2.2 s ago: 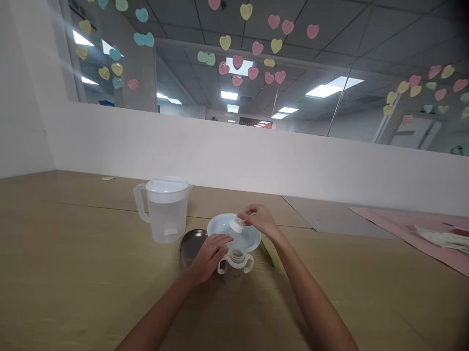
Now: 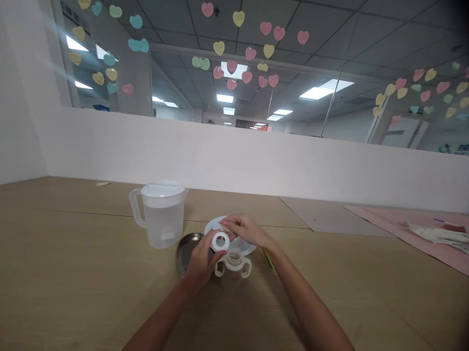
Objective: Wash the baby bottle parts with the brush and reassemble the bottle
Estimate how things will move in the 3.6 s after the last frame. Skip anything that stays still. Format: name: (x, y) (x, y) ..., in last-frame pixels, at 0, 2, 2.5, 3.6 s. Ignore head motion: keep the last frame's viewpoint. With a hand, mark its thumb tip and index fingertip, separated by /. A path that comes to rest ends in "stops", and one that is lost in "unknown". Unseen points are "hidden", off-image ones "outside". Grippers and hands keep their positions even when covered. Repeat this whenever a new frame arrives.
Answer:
translucent plastic pitcher with lid: (163, 214) hidden (189, 213) (189, 215)
right hand: (222, 224)/(218, 230) (246, 256)/(239, 259) (247, 258)/(242, 262) (244, 258)/(240, 264)

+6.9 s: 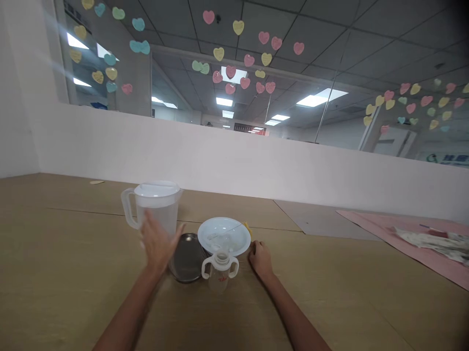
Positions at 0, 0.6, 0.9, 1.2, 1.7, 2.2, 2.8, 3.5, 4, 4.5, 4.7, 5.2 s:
yellow sponge brush with green handle: (249, 232) (249, 232) (257, 233) (257, 225) (242, 233) (243, 233) (240, 236) (246, 226) (247, 224) (233, 234) (231, 235) (234, 229)
thin straw with white weight: hidden hidden hidden (221, 229) (217, 230) (219, 228) (217, 228) (191, 237) (183, 252) stops
left hand: (183, 226)/(160, 213) (222, 245)/(216, 249) unknown
right hand: (255, 251)/(251, 249) (255, 251)/(249, 249) (259, 246)/(257, 237) (261, 238)/(258, 235) (253, 245)/(246, 242) (254, 244)/(248, 240) (252, 244)/(246, 242) (257, 244)/(251, 239) (255, 244)/(250, 237) (251, 247)/(245, 243) (250, 247)/(245, 244) (254, 244)/(248, 243)

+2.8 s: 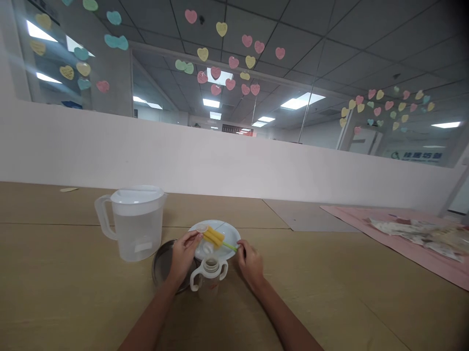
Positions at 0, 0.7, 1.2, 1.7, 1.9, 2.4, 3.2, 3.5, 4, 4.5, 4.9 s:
yellow sponge brush with green handle: (225, 244) (234, 231) (232, 230) (225, 241) (225, 242) (228, 237) (234, 232) (233, 233) (226, 240) stops
thin straw with white weight: (202, 235) (176, 246) (166, 264) stops
clear plastic bottle cap: hidden hidden hidden hidden hidden hidden (217, 233) (202, 229) (195, 225) (198, 227) (197, 228)
left hand: (203, 234)/(202, 233) (173, 242)/(171, 240) (208, 242)/(210, 241) (217, 245)/(217, 243) (219, 245)/(218, 245) (221, 237)/(218, 239) (220, 233)/(218, 240) (208, 229)/(207, 224) (203, 232)/(185, 216) (198, 228)/(187, 220) (192, 226)/(192, 220)

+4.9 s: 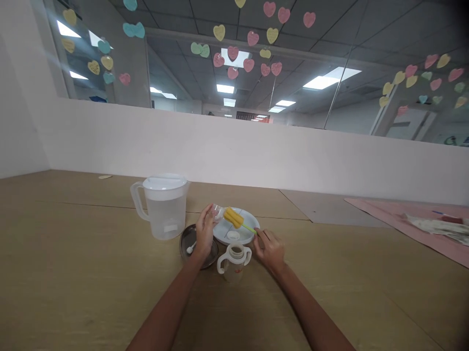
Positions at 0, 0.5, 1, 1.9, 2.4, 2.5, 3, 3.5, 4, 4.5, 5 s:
yellow sponge brush with green handle: (243, 224) (242, 227) (241, 224) (242, 228) (242, 228) (242, 229) (244, 229) (244, 225) (246, 224) (244, 225) (252, 218)
clear plastic bottle cap: (218, 213) (228, 219) (228, 215) (227, 219) (229, 219) (229, 219) (232, 220) (232, 218) (235, 219) (228, 217) (198, 224)
left hand: (214, 211)/(212, 206) (229, 220)/(224, 210) (229, 217)/(224, 209) (230, 221)/(226, 211) (232, 221)/(226, 211) (232, 222)/(227, 212) (234, 223)/(230, 211) (234, 222)/(229, 211) (234, 221)/(228, 211) (229, 218)/(220, 206) (197, 226)/(199, 218)
right hand: (257, 235)/(255, 229) (253, 236)/(252, 231) (253, 235)/(251, 232) (253, 237)/(249, 233) (250, 236)/(247, 236) (250, 237)/(248, 237) (255, 236)/(253, 236) (252, 233)/(252, 234) (254, 234)/(253, 233) (253, 233)/(253, 233) (260, 230)/(259, 230)

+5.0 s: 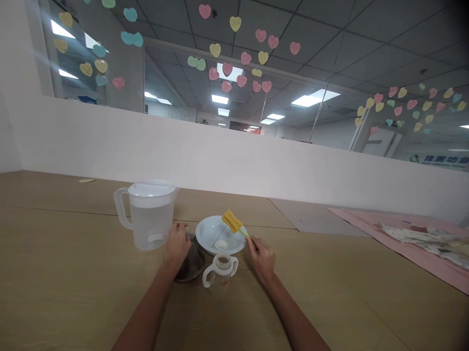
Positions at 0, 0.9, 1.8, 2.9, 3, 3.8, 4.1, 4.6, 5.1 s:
yellow sponge brush with green handle: (241, 228) (248, 222) (239, 228) (232, 235) stops
left hand: (184, 236)/(187, 227) (230, 241)/(232, 242) (220, 236)/(215, 230) (207, 228)/(206, 221) (208, 227)/(206, 223) (208, 227)/(205, 225) (208, 227)/(205, 226) stops
right hand: (249, 240)/(248, 240) (256, 238)/(257, 228) (252, 244)/(249, 234) (247, 249)/(242, 243) (247, 249)/(241, 242) (248, 247)/(243, 241) stops

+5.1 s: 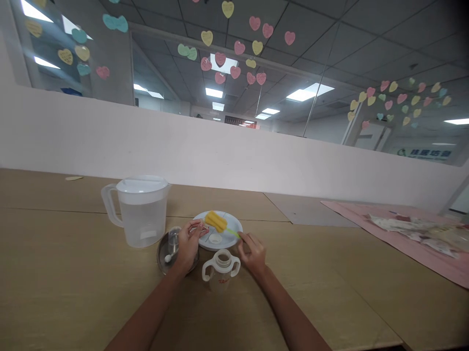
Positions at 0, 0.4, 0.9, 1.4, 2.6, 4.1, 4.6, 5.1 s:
clear silicone nipple: (202, 227) (203, 226) (209, 225) (208, 226) (209, 227) (194, 222) (199, 225) (202, 229)
left hand: (204, 224)/(202, 223) (205, 226)/(204, 226) (205, 230)/(209, 233) (204, 230)/(209, 234) (202, 230)/(208, 234) (191, 229)/(192, 226) (194, 229)/(197, 230) (207, 235)/(205, 223)

